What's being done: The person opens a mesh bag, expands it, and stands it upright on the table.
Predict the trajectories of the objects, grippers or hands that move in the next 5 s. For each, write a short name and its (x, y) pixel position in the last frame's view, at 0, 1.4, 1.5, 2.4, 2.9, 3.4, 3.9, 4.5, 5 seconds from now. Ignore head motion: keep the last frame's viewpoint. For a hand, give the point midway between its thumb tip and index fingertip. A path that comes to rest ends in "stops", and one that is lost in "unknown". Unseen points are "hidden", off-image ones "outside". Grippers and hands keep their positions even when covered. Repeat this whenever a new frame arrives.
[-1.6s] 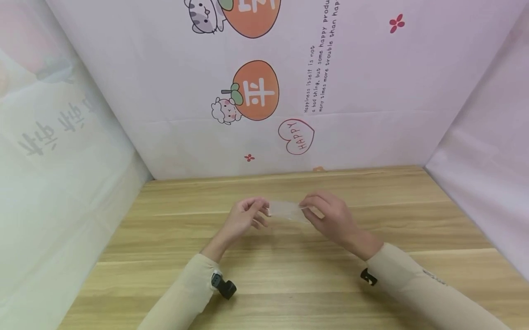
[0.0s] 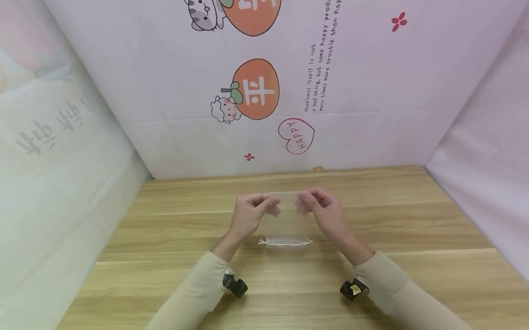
right hand: (306, 196) (302, 198) (302, 198) (301, 198) (298, 199) stops

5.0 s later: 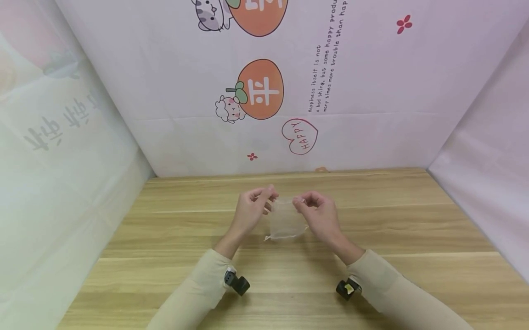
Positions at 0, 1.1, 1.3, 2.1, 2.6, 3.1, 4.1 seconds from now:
left hand: (282, 193) (292, 206) (291, 205) (291, 205) (290, 206) (292, 205) (293, 203)

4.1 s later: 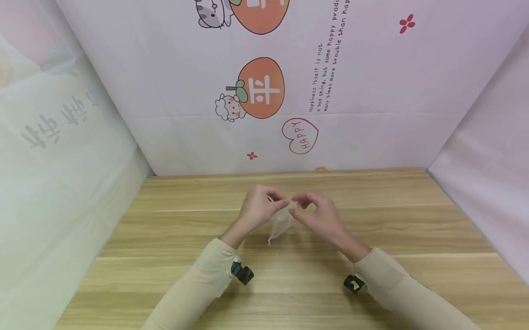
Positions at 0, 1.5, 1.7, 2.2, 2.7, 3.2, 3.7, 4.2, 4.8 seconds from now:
translucent white mesh drawstring bag: (283, 219) (287, 221) (287, 221) (286, 207) (288, 202) (291, 198) (293, 201) (289, 199) (287, 199)
left hand: (293, 203) (294, 207) (294, 206) (286, 194) (288, 193) (286, 208) stops

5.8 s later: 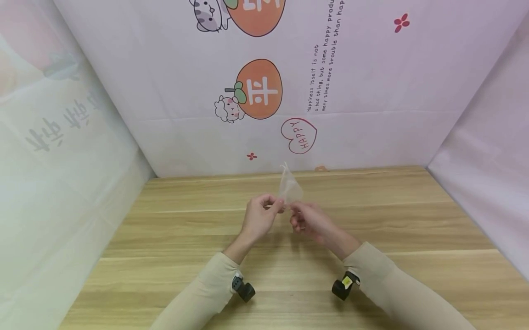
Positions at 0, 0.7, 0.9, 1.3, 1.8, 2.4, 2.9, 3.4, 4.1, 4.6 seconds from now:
translucent white mesh drawstring bag: (290, 190) (291, 192) (292, 193) (292, 192) (293, 197) (288, 202) (287, 207) (287, 208) (282, 221) (281, 225)
left hand: (288, 204) (289, 206) (290, 207) (288, 207) (290, 206) (284, 210) (282, 209) (280, 211) (288, 204) (286, 205)
right hand: (292, 209) (295, 213) (300, 212) (300, 211) (297, 214) (301, 209) (299, 214) (297, 199) (293, 206) (295, 208)

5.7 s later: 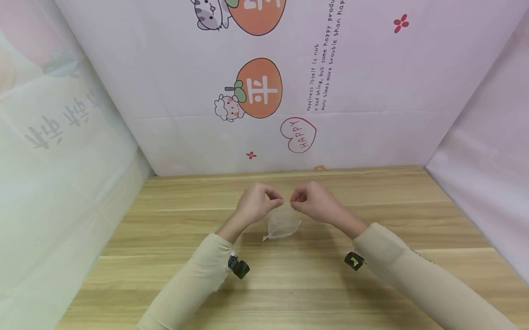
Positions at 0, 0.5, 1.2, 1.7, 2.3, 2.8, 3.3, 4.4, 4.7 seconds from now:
translucent white mesh drawstring bag: (283, 221) (283, 221) (279, 218) (280, 215) (285, 195) (283, 181) (278, 172) (286, 174) (287, 177)
left hand: (287, 202) (288, 203) (288, 202) (286, 200) (277, 187) (272, 179) (266, 176) (274, 184) (275, 188)
right hand: (299, 205) (299, 206) (296, 204) (293, 200) (311, 189) (316, 191) (306, 186) (314, 177) (316, 173)

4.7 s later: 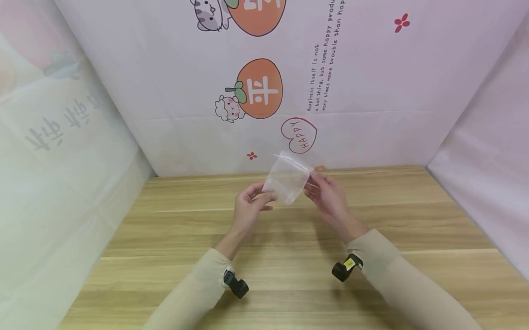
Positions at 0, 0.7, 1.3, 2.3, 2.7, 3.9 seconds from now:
translucent white mesh drawstring bag: (288, 178) (290, 195) (291, 202) (287, 206) (290, 209) (293, 215)
left hand: (276, 189) (271, 177) (279, 183) (281, 190) (284, 197) (284, 210)
right hand: (317, 174) (312, 177) (310, 182) (312, 193) (314, 199) (318, 207)

